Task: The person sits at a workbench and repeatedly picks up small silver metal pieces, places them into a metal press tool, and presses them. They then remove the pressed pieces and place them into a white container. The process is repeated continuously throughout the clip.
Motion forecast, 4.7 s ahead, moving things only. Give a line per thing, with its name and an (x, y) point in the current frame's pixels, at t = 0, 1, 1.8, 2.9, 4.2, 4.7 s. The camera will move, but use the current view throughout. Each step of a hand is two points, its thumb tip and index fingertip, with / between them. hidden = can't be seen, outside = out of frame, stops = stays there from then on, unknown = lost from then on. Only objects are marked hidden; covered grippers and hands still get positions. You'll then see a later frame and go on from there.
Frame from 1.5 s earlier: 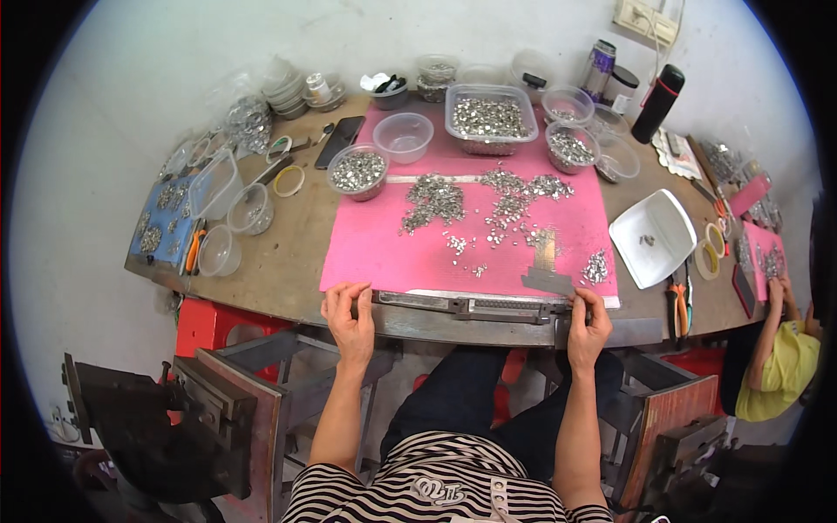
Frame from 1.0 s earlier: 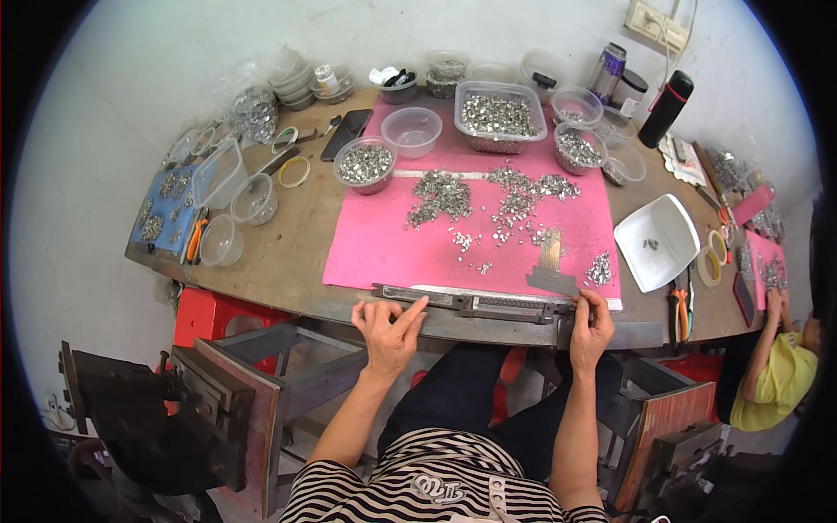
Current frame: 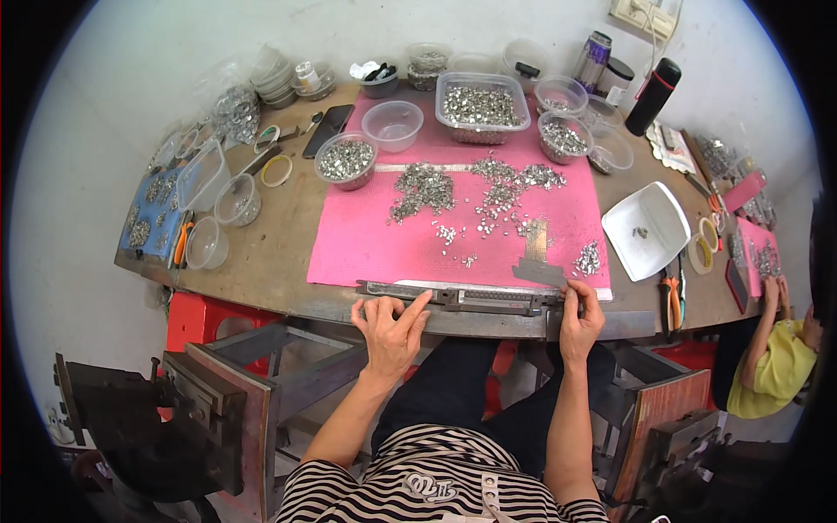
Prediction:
left hand: (426, 313)/(427, 292) (416, 311)/(413, 286) (446, 368)/(439, 356) (479, 347)/(488, 343) (469, 315)/(460, 287) (480, 303)/(474, 277)
right hand: (571, 290)/(569, 282) (566, 292)/(567, 285) (427, 360)/(428, 310) (581, 279)/(582, 271) (528, 301)/(534, 296) (531, 301)/(536, 295)

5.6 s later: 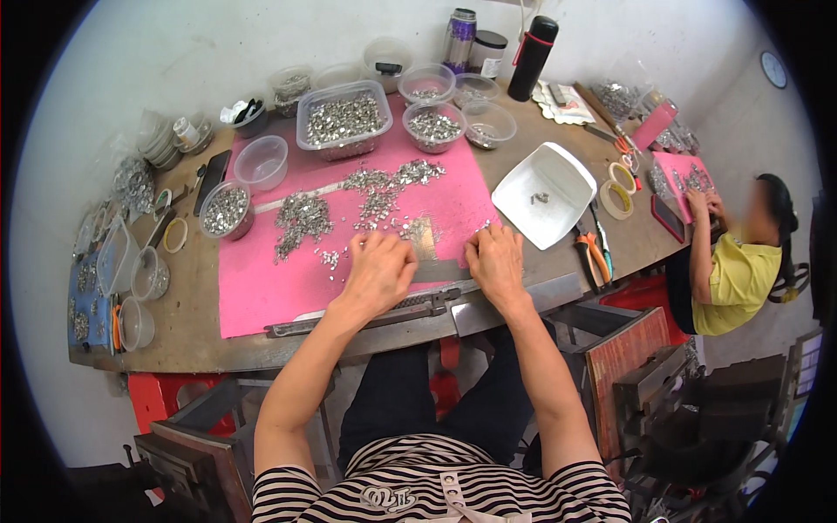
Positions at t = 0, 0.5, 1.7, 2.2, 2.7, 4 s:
left hand: (412, 265)/(408, 261) (390, 285)/(391, 280) (408, 303)/(406, 299) (412, 304)/(412, 298) (404, 299)/(398, 285) (336, 277)/(334, 272)
right hand: (470, 247)/(475, 242) (426, 302)/(429, 298) (465, 244)/(472, 242) (464, 272)/(465, 268) (427, 301)/(430, 295) (361, 281)/(362, 274)

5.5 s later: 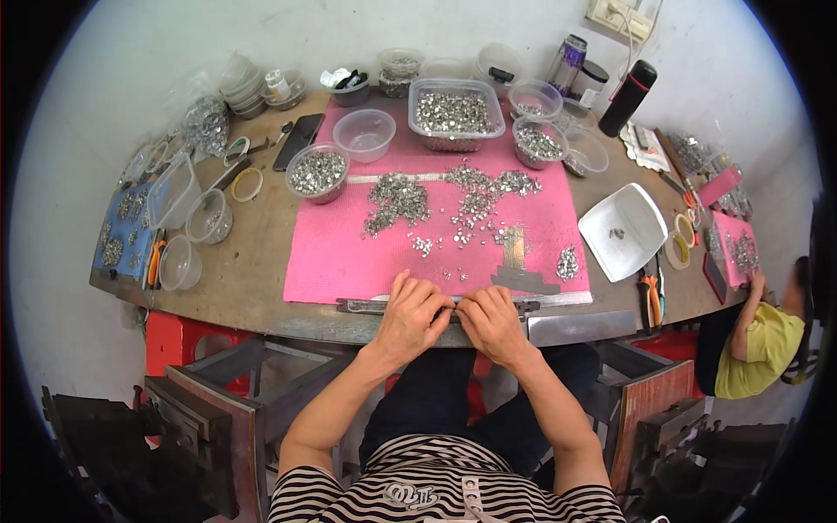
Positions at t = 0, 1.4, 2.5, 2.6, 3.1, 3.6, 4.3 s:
left hand: (446, 312)/(447, 306) (422, 261)/(419, 257) (460, 311)/(457, 304) (460, 312)/(458, 304) (411, 260)/(412, 255) (407, 237)/(410, 231) (404, 237)/(404, 234)
right hand: (461, 313)/(462, 306) (456, 259)/(452, 251) (474, 312)/(476, 306) (474, 312)/(475, 306) (471, 297)/(472, 291) (438, 245)/(441, 241) (478, 314)/(478, 307)

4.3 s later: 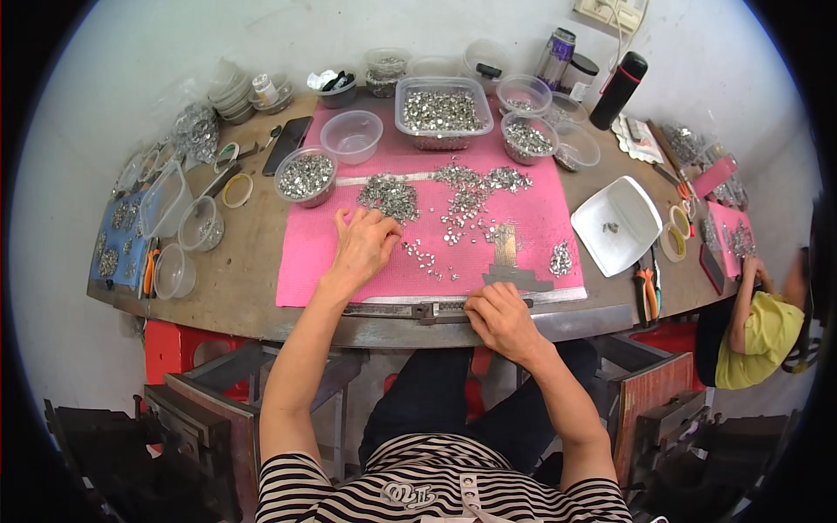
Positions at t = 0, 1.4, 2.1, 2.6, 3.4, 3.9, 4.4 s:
small silver metal piece: hidden hidden hidden hidden (429, 256) (486, 277) (480, 305)
left hand: (394, 238)/(394, 235) (463, 312)/(465, 305) (421, 268)/(418, 263) (468, 311)/(468, 304) (418, 259)/(411, 254) (445, 282)/(445, 278) (425, 276)/(423, 267)
right hand: (471, 313)/(471, 306) (459, 267)/(461, 263) (460, 272)/(463, 269) (485, 313)/(485, 305) (431, 257)/(435, 252) (490, 282)/(494, 280) (490, 311)/(488, 304)

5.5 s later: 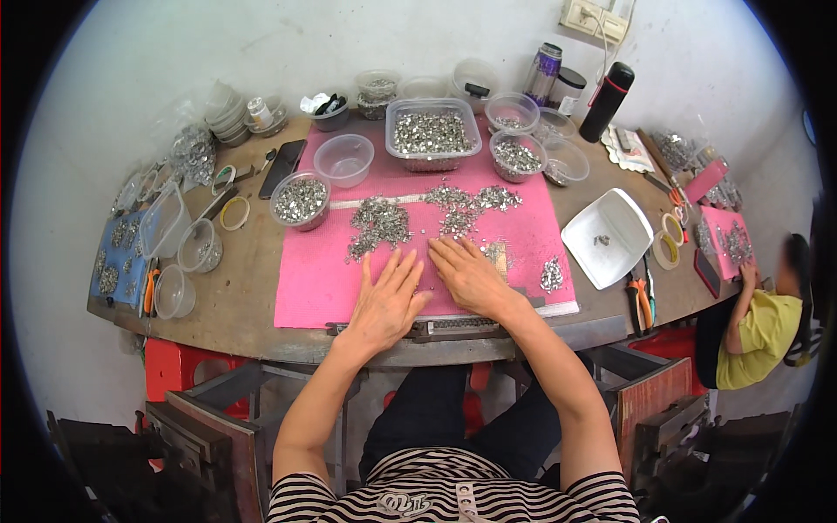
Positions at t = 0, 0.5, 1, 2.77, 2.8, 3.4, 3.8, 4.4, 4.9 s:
left hand: (425, 296)/(419, 264) (455, 291)/(452, 258) (431, 281)/(432, 273) (440, 303)/(443, 295) (441, 298)/(444, 291) (453, 284)/(453, 280) (442, 314)/(439, 310) (458, 334)/(459, 323) (461, 330)/(463, 322)
right hand: (445, 273)/(433, 249) (480, 283)/(469, 263) (484, 288)/(479, 278) (460, 308)/(464, 303) (460, 308)/(464, 303) (468, 326)/(470, 323) (459, 285)/(467, 284) (477, 320)/(479, 317) (487, 322)/(486, 316)

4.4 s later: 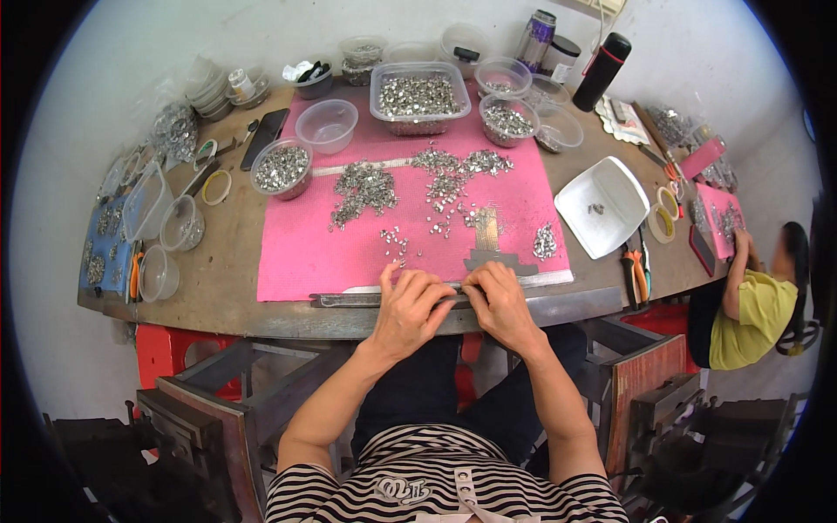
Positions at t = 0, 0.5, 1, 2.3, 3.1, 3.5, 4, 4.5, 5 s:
left hand: (449, 303)/(449, 291) (451, 299)/(453, 290) (447, 296)/(448, 286) (450, 295)/(452, 286) (439, 249)/(437, 214) (422, 268)/(427, 255) (435, 252)/(428, 248) (425, 253)/(422, 250) (422, 258)/(420, 252)
right hand: (468, 288)/(470, 285) (478, 290)/(477, 284) (466, 291)/(470, 284) (484, 284)/(483, 274) (456, 248)/(443, 219) (480, 259)/(470, 248) (456, 251)/(461, 247) (464, 290)/(467, 287) (444, 259)/(443, 253)

